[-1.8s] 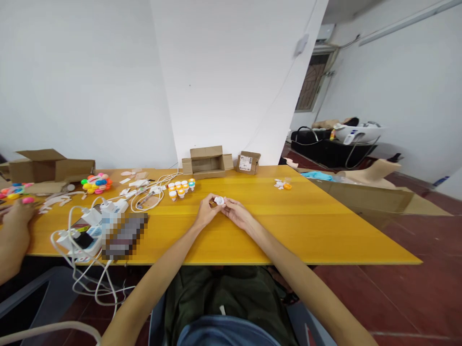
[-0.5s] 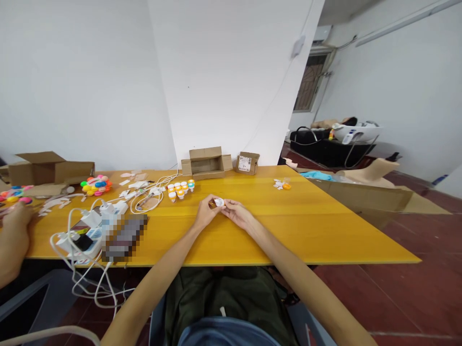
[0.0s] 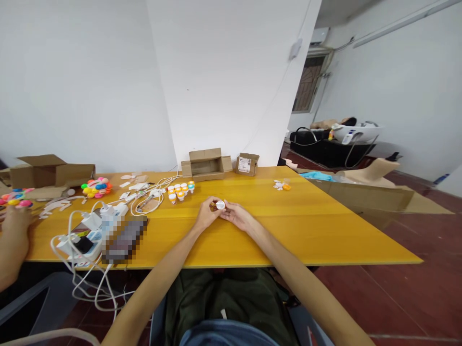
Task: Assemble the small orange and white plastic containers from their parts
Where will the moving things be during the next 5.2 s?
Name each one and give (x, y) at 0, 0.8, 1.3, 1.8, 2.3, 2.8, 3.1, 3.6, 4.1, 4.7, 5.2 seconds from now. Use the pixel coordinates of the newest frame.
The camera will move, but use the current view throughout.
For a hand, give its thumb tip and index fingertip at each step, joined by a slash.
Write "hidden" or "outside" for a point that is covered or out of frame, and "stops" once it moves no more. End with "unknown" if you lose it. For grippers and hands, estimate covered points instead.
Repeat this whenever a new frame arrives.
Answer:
right hand: (220, 202)/(221, 203) (220, 205)/(222, 207) (216, 204)/(204, 199) (224, 201)/(221, 198) (217, 201)/(215, 199) (217, 207)/(213, 205) (217, 208)/(213, 206) (218, 208)/(213, 207) (216, 209)/(214, 203) stops

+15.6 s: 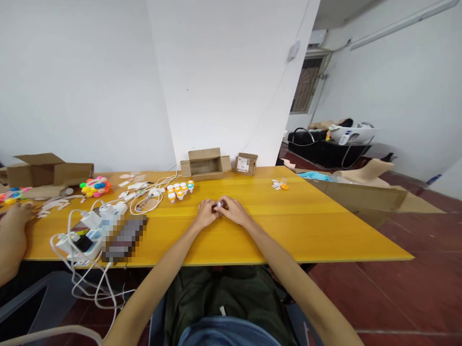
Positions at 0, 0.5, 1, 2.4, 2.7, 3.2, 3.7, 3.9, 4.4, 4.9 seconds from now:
left hand: (220, 213)/(220, 209) (219, 213)/(218, 209) (221, 211)/(221, 207) (222, 212)/(219, 208) (223, 210)/(218, 208) (223, 208)/(216, 202) (222, 204)/(216, 199) (222, 204)/(219, 200) (223, 204)/(219, 199) (219, 199)/(218, 200)
right hand: (214, 209)/(218, 207) (215, 209)/(219, 207) (215, 207)/(219, 206) (215, 207)/(218, 206) (215, 206)/(218, 205) (216, 202)/(219, 204) stops

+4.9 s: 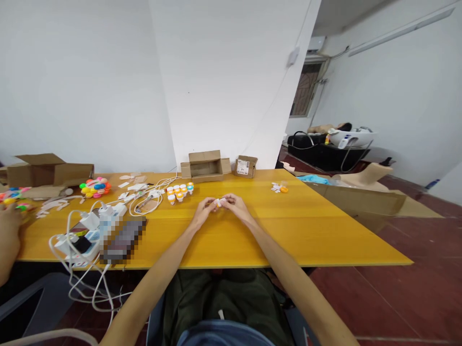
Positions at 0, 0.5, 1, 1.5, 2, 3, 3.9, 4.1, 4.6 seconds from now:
left hand: (218, 201)/(218, 202) (220, 204)/(217, 201) (217, 199)/(216, 205) (219, 203)/(215, 201) (221, 205)/(215, 202) (220, 206)/(215, 202) (221, 207)/(217, 202) (219, 204)/(217, 199) (191, 197)/(195, 190)
right hand: (218, 202)/(221, 201) (218, 202)/(220, 200) (218, 202)/(220, 199) (218, 202)/(220, 200) (218, 204)/(219, 200) (218, 205)/(218, 201) (218, 203)/(222, 209) (216, 203)/(223, 212) (217, 205)/(219, 209)

